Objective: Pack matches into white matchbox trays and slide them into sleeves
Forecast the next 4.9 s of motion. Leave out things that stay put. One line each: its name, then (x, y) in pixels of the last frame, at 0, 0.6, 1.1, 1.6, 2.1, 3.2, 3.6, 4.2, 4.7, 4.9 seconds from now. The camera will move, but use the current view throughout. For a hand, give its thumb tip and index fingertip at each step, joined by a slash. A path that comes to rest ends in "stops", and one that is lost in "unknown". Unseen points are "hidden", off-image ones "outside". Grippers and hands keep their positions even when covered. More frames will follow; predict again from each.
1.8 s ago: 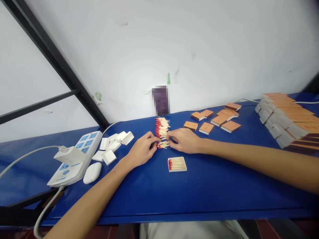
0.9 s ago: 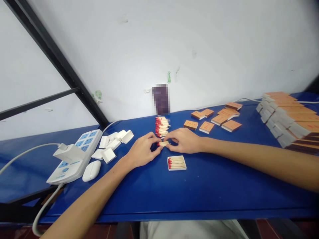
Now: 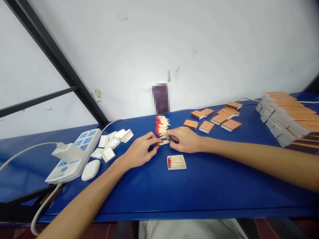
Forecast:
left hand: (158, 146)/(164, 143) (158, 148)/(164, 147) (160, 149)/(161, 150) (160, 147)/(162, 146) (157, 146)/(157, 147) stops
right hand: (172, 142)/(171, 142) (172, 146)/(171, 146) (170, 144)/(168, 146) stops

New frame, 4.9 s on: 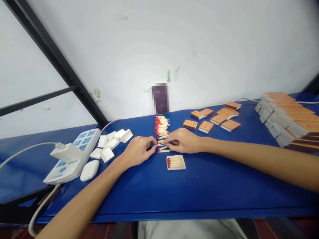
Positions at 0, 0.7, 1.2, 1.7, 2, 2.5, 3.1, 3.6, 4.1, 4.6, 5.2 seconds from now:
left hand: (156, 146)/(156, 146) (154, 144)/(156, 143) (155, 146)/(159, 143) (155, 147)/(160, 146) (155, 146)/(159, 144) (159, 149)/(160, 145) (161, 148)/(158, 148) (162, 146)/(157, 146) stops

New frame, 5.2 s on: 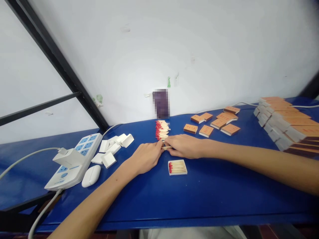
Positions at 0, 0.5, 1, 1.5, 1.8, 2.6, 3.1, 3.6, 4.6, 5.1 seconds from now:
small bunch of red-tipped matches: (166, 147) (175, 164) (176, 167) (176, 166) (176, 166) (175, 165) stops
left hand: (164, 150)/(162, 149) (173, 168)/(169, 171) (171, 165)/(169, 166) (172, 171)/(167, 168) (174, 172)/(168, 172) (171, 165)/(170, 164) (170, 168)/(170, 165) (169, 170)/(170, 166) (169, 166)/(171, 164) (153, 145)/(157, 144)
right hand: (169, 151)/(171, 151) (184, 164)/(194, 165) (186, 167)/(194, 167) (183, 168)/(184, 166) (182, 166)/(182, 166) (179, 163)/(179, 162) (179, 167)/(177, 163) (178, 165)/(177, 164) (178, 165)/(177, 164) (173, 144)/(174, 146)

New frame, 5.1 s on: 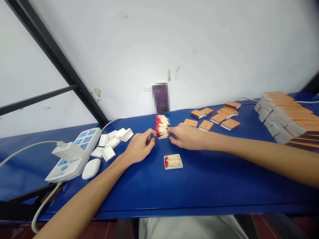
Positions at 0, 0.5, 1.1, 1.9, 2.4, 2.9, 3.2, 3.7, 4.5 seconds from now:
left hand: (153, 139)/(156, 138) (155, 141)/(159, 139) (158, 140)/(159, 138) (157, 141)/(161, 139) (156, 140)/(162, 134) (156, 141)/(161, 134) (155, 141)/(161, 135) (155, 143)/(162, 137) (157, 144)/(161, 141)
right hand: (172, 138)/(173, 140) (170, 138)/(168, 139) (170, 139)/(164, 138) (170, 138)/(164, 133) (170, 138)/(163, 135) (170, 138)/(163, 133) (170, 138)/(163, 133) (170, 139)/(163, 136) (168, 141)/(163, 137)

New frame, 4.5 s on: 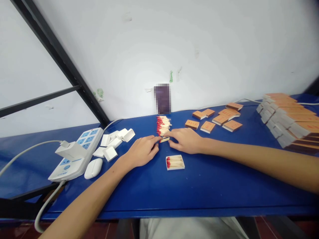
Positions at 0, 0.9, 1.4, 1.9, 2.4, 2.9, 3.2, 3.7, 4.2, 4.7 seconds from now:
right hand: (170, 141)/(165, 137) (171, 141)/(164, 138) (170, 141)/(165, 136) (169, 141)/(167, 141) (169, 143)/(164, 144) (169, 143)/(163, 143) (171, 143)/(162, 142) (172, 143)/(162, 143) (170, 144)/(162, 141) (167, 144)/(169, 146)

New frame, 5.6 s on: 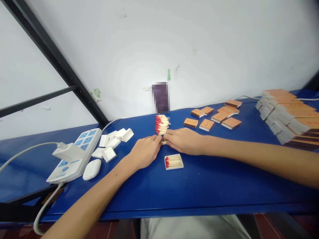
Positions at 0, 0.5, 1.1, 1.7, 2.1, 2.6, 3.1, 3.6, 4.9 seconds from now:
white matchbox tray with matches: (174, 162) (174, 162) (174, 162) (174, 162) (174, 162) (174, 162) (174, 162) (174, 160) (170, 150)
small bunch of red-tipped matches: (163, 142) (164, 143) (171, 155) (172, 160) (172, 160) (173, 159) (173, 160) (173, 160) (169, 149)
left hand: (163, 144)/(159, 146) (163, 144)/(158, 146) (169, 158)/(164, 162) (167, 160)/(166, 158) (171, 165)/(163, 160) (171, 164)/(166, 160) (171, 172)/(170, 157) (171, 168)/(170, 159) (167, 156)/(168, 149)
right hand: (167, 143)/(168, 142) (168, 144)/(169, 144) (182, 156)/(191, 160) (179, 161)/(182, 164) (176, 165)/(180, 165) (179, 163)/(180, 163) (178, 159)/(179, 162) (177, 157)/(179, 160) unknown

